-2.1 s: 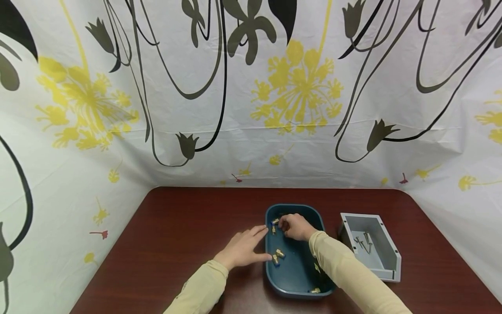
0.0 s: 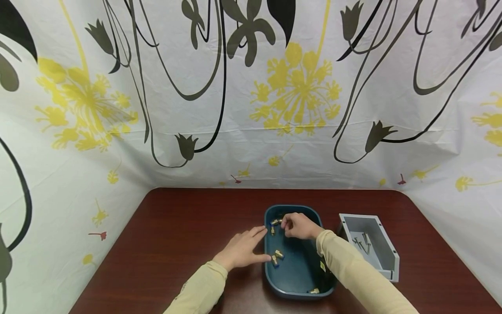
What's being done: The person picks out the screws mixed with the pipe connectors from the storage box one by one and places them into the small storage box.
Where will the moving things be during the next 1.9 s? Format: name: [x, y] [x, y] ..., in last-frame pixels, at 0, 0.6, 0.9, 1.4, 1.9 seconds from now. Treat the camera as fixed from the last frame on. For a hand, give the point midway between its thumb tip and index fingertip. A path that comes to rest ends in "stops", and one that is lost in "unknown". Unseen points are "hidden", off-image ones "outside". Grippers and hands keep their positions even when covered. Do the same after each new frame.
small metal screw: [285, 229] [288, 221] [293, 218] [306, 215] [328, 215]
right hand: [289, 231] [293, 222] [297, 219] [309, 215] [332, 215]

